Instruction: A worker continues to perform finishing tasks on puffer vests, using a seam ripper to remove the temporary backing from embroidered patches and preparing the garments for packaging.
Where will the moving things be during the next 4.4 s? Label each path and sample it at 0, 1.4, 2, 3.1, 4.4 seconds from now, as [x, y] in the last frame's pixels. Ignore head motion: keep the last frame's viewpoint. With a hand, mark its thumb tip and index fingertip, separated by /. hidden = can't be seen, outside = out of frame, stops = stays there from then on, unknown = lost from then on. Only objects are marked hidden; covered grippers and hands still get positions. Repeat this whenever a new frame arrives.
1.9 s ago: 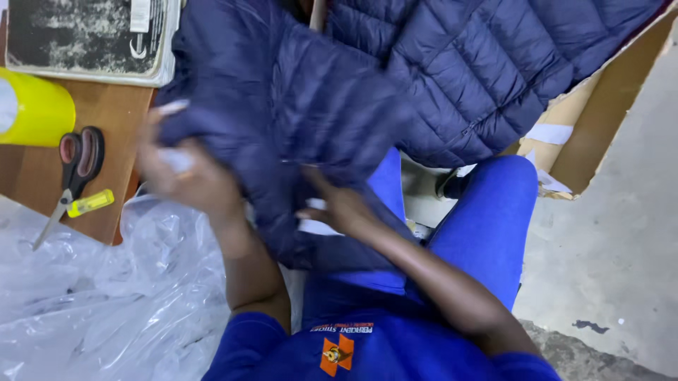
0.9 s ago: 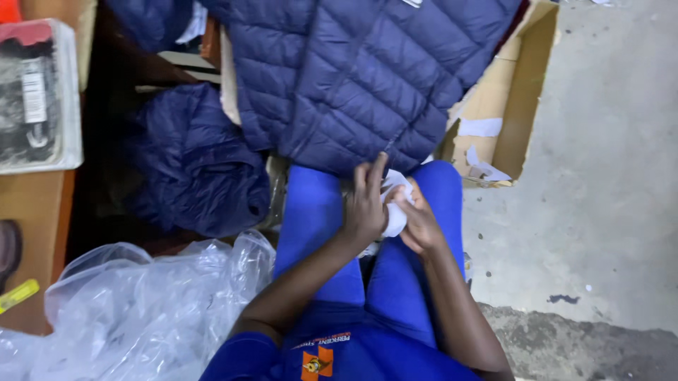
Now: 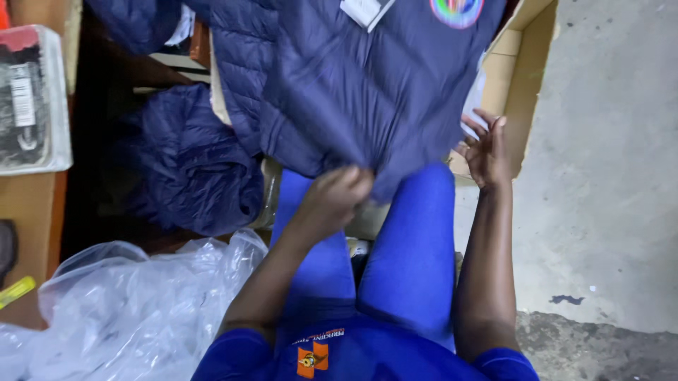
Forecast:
navy puffer jacket with round patch and hang tag: [376, 74] [406, 167] [402, 164] [436, 165] [434, 159]
small metal thread snips: hidden [378, 248] hidden hidden [399, 204]
left hand: [352, 206]/[369, 184] [400, 257]/[387, 212] [399, 224]/[398, 223] [406, 235]/[404, 201] [401, 212]/[402, 197]
right hand: [505, 119]/[476, 112] [445, 259]/[436, 236] [453, 247]/[438, 228] [452, 218]/[439, 222] [458, 211]/[452, 214]

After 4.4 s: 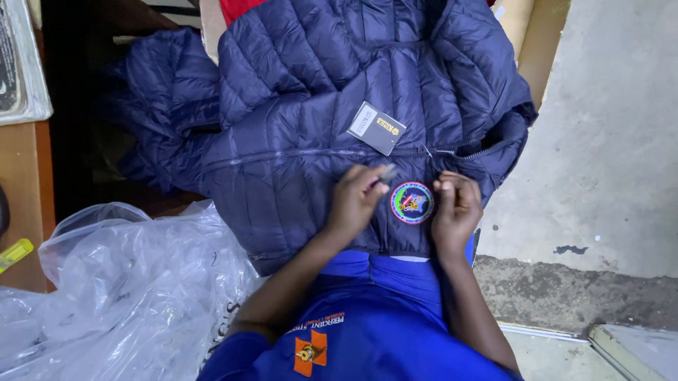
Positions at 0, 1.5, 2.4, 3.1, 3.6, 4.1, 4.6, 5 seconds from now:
navy puffer jacket with round patch and hang tag: [366, 132] [361, 128] [358, 124] [355, 134] [355, 138] stops
small metal thread snips: [383, 177] [388, 192] hidden [368, 225] [386, 228] [382, 228] stops
left hand: [386, 185]/[385, 169] [390, 196]/[398, 180] [389, 219]/[399, 207] [369, 245]/[374, 209] [388, 239]/[386, 215] [377, 238]/[385, 219] [374, 233]/[373, 214] [376, 235]/[375, 214]
right hand: [445, 179]/[439, 183] [415, 168]/[413, 171] [521, 187]/[482, 216] [455, 217]/[432, 209] [451, 227]/[414, 204] [447, 228]/[410, 207] [444, 232]/[397, 214] [440, 232]/[391, 217]

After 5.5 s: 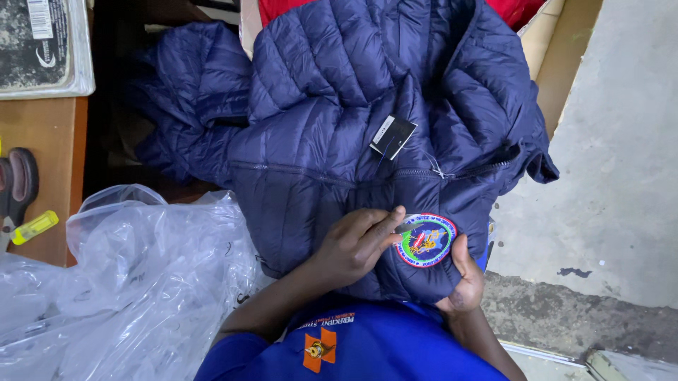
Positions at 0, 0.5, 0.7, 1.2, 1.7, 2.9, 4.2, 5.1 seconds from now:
small metal thread snips: [405, 226] [407, 228] [404, 230] [404, 221] hidden [402, 245] [392, 240] [401, 244]
left hand: [400, 237]/[400, 211] [403, 239]/[405, 209] [398, 237]/[402, 212] [397, 232]/[399, 212] [408, 274]/[404, 201] [394, 254]/[405, 234] [385, 246]/[395, 229] [394, 248]/[400, 237]
right hand: [462, 238]/[415, 222] [455, 239]/[413, 225] [459, 239]/[411, 227] [456, 239]/[409, 224] [458, 241]/[419, 222] [465, 240]/[459, 217] [458, 232]/[455, 209] [445, 227]/[436, 207]

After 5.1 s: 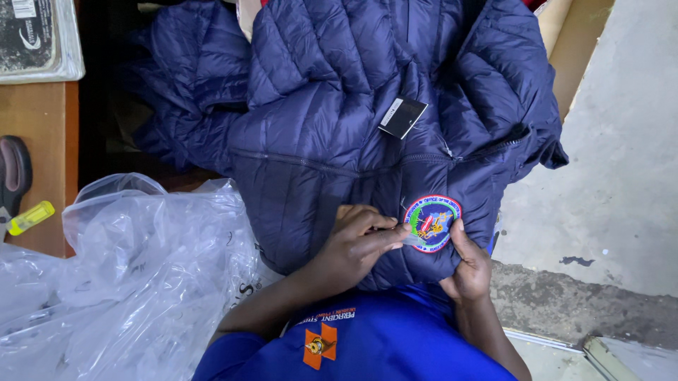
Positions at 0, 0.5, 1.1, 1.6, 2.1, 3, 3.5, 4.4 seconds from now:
left hand: [401, 244]/[408, 232] [398, 244]/[405, 231] [392, 233]/[399, 220] [397, 240]/[405, 226] [397, 243]/[406, 232] [397, 236]/[404, 225] [401, 234]/[410, 216] [396, 237]/[405, 223]
right hand: [453, 220]/[444, 200] [454, 221]/[444, 200] [455, 223]/[445, 201] [462, 235]/[463, 211] [459, 238]/[460, 214] [458, 240]/[456, 214] [453, 241]/[448, 219] [456, 241]/[445, 220]

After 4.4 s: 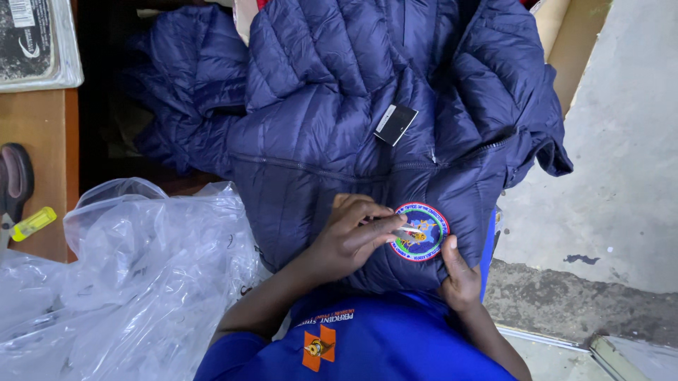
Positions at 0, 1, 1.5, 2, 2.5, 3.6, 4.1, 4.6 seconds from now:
left hand: [394, 238]/[403, 223] [397, 230]/[403, 212] [392, 235]/[402, 226] [388, 231]/[398, 220] [389, 233]/[400, 224] [383, 233]/[397, 226] [381, 234]/[403, 226] [391, 233]/[401, 221]

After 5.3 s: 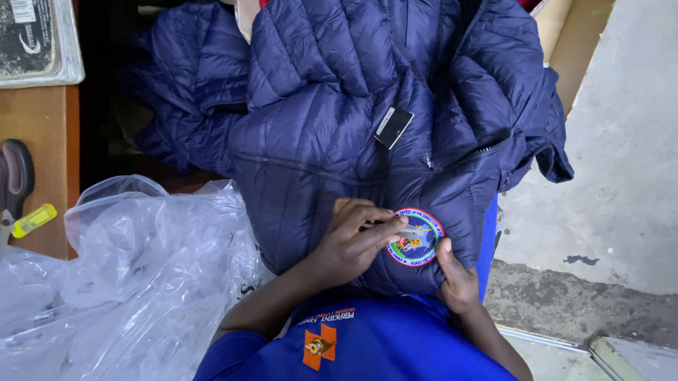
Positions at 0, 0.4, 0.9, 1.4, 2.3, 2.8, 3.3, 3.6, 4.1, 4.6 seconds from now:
right hand: [452, 245]/[444, 223] [452, 246]/[442, 225] [456, 247]/[445, 228] [462, 248]/[449, 229] [467, 251]/[453, 233] [466, 247]/[447, 234] [465, 251]/[451, 234] [466, 249]/[456, 229] [465, 250]/[452, 232] [460, 250]/[442, 237]

